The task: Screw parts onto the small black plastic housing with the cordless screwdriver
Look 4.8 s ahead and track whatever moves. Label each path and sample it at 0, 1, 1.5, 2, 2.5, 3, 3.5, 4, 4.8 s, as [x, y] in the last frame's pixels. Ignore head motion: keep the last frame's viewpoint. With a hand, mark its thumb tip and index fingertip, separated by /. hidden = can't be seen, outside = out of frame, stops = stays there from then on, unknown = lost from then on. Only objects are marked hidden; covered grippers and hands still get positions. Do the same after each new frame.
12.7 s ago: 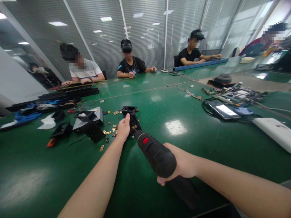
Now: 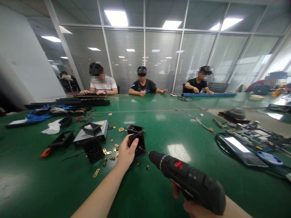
black cordless screwdriver: [186, 178] [177, 163] [180, 175] [181, 182] [181, 180] [180, 177] [179, 174] [179, 174] [178, 178]
left hand: [140, 138]/[137, 136] [142, 136]/[139, 141] stops
right hand: [185, 211]/[171, 184] [184, 195]/[167, 167] [174, 196]/[169, 184] [179, 193]/[172, 181] outside/[173, 183] [184, 212]/[174, 191] [183, 205]/[176, 177] [185, 206]/[179, 184] [183, 211]/[176, 190]

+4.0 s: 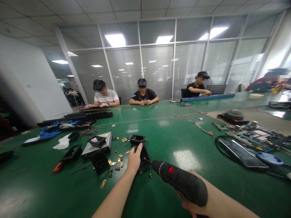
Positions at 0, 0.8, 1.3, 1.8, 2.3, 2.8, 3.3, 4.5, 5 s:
right hand: [185, 209]/[179, 189] [182, 213]/[176, 195] [182, 214]/[177, 189] [180, 210]/[177, 192] [180, 208]/[178, 192] [179, 209]/[177, 189] [180, 210]/[171, 179] outside/[183, 203] outside/[186, 208]

